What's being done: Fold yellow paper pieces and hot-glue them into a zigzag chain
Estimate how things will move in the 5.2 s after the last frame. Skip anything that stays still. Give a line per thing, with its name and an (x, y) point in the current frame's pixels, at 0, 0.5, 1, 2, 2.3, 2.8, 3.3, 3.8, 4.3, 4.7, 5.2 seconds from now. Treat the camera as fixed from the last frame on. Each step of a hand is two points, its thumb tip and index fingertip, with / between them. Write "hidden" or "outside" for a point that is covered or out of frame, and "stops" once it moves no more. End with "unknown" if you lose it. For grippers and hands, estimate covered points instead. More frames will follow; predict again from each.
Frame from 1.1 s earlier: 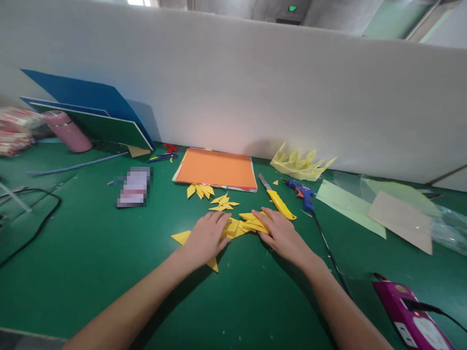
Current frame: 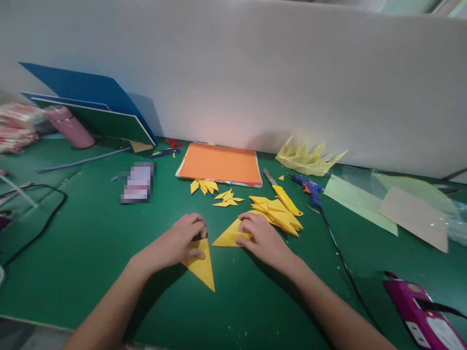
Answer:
folded yellow paper triangle: (199, 258) (206, 248) (208, 220) stops
left hand: (204, 252)/(205, 241) (205, 251)/(199, 250) (212, 233)/(210, 226) (215, 235)/(213, 232) (217, 234)/(215, 231) (216, 235)/(214, 231) (217, 234)/(215, 232) stops
right hand: (238, 239)/(240, 237) (238, 230)/(247, 231) (238, 228)/(238, 222) (231, 229)/(222, 228) (231, 229)/(223, 228) (233, 231)/(228, 218) (230, 252)/(221, 228) (232, 246)/(221, 228) (233, 242)/(218, 227) (241, 244)/(222, 230) (238, 249)/(220, 230)

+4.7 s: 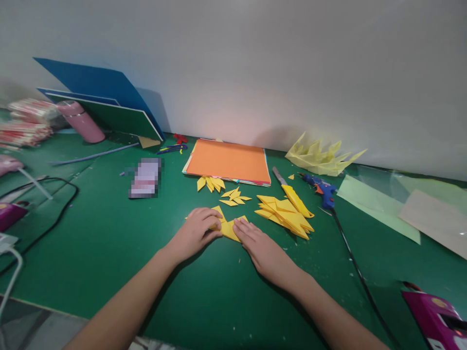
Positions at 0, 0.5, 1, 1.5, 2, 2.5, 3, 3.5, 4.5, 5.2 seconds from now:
folded yellow paper triangle: (236, 232) (237, 232) (237, 233) (237, 235) (238, 237) (238, 240) (239, 246) (239, 247) (237, 240) (237, 242)
left hand: (223, 232)/(220, 232) (225, 231)/(222, 232) (224, 231)/(225, 235) (227, 233)/(225, 238) (225, 235)/(226, 238) (225, 235)/(224, 240) (226, 236)/(221, 241) (226, 236)/(226, 239) (225, 226)/(221, 218) (230, 228)/(228, 228)
right hand: (247, 244)/(228, 228) (244, 249)/(225, 228) (241, 244)/(225, 230) (234, 250)/(225, 234) (232, 254)/(224, 237) (234, 233)/(230, 224) (236, 226)/(233, 232) (235, 228)/(232, 230) (231, 224)/(231, 223) (229, 225)/(233, 221)

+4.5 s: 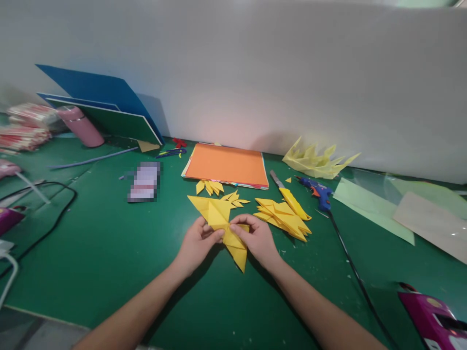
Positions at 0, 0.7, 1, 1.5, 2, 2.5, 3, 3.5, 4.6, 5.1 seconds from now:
folded yellow paper triangle: (237, 243) (237, 245) (237, 245) (236, 245) (237, 238) (235, 249) (234, 249) (231, 255) (232, 247) (243, 242)
left hand: (225, 229)/(221, 221) (230, 231)/(228, 231) (232, 233)/(231, 236) (232, 231)/(232, 239) (230, 227)/(227, 234) (231, 231)/(223, 238) (230, 231)/(226, 234) (232, 232)/(226, 237) (228, 228)/(224, 226) (210, 225)/(195, 211)
right hand: (231, 227)/(231, 226) (229, 228)/(233, 224) (229, 229)/(232, 225) (229, 228)/(232, 226) (228, 232)/(233, 231) (228, 235)/(240, 243) (225, 237)/(234, 243) (222, 240)/(232, 247) (221, 242)/(225, 238) (232, 235)/(235, 238)

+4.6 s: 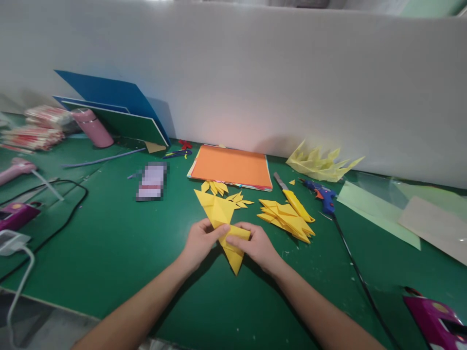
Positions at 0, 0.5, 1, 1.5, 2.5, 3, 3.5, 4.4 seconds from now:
folded yellow paper triangle: (218, 210) (218, 217) (218, 220) stops
folded yellow paper triangle: (236, 245) (247, 241) (245, 241) (243, 239) (243, 238) (247, 241) stops
blue hot glue gun: (324, 193) (324, 193) (324, 193) (324, 193) (324, 193) (338, 186) (350, 180) (262, 230)
left hand: (233, 226)/(229, 225) (215, 223)/(200, 210) (225, 231)/(226, 237) (225, 239)/(225, 238) (227, 233)/(228, 241) (224, 234)/(229, 229) (224, 234)/(227, 230) (222, 235)/(222, 233)
right hand: (226, 239)/(229, 237) (236, 234)/(239, 237) (234, 237)/(234, 237) (239, 251)/(231, 233) (239, 257)/(227, 238) unknown

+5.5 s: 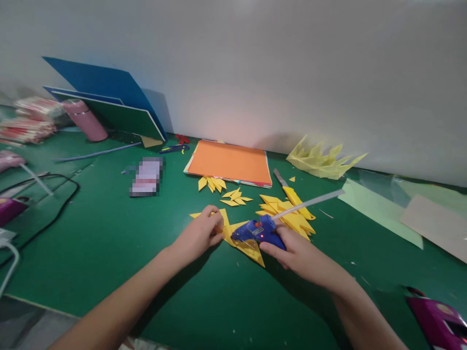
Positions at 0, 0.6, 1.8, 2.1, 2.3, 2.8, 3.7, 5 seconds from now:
folded yellow paper triangle: (217, 220) (217, 219) (217, 219) (216, 219) (216, 219) (216, 219) (217, 219) (202, 217)
folded yellow paper triangle: (246, 240) (246, 240) (246, 240) (246, 240) (246, 240) (244, 238) (243, 237) (230, 239)
blue hot glue gun: (261, 231) (264, 228) (272, 216) (272, 217) (267, 220) stops
left hand: (219, 233)/(220, 231) (221, 233)/(222, 235) (223, 234)/(228, 235) (226, 239)/(226, 236) (227, 239)/(226, 237) (228, 239)/(224, 238) (228, 238)/(228, 233) (209, 235)/(225, 233)
right hand: (258, 242)/(258, 234) (263, 239)/(262, 229) (273, 227)/(288, 226) (275, 227)/(277, 228) (272, 228)/(272, 229) (253, 243)/(244, 236) (245, 255)/(231, 244) (276, 203)/(274, 197)

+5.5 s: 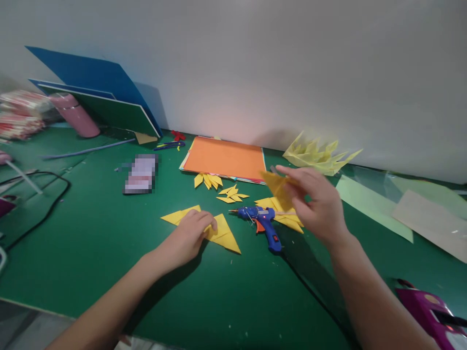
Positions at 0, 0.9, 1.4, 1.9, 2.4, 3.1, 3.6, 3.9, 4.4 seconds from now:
folded yellow paper triangle: (282, 190) (236, 251) (238, 251) (237, 248) stops
left hand: (200, 230)/(214, 235) (195, 235)/(209, 242) (224, 251)/(208, 244) (222, 247)/(210, 243) (222, 243)/(216, 246) (220, 241)/(221, 242) (224, 245)/(223, 240) (223, 246)/(223, 241) (225, 251)/(223, 240)
right hand: (287, 186)/(275, 172) (228, 238)/(218, 236) (232, 237)/(220, 238) (233, 259)/(225, 244) (236, 266)/(223, 246) (240, 264)/(224, 248) stops

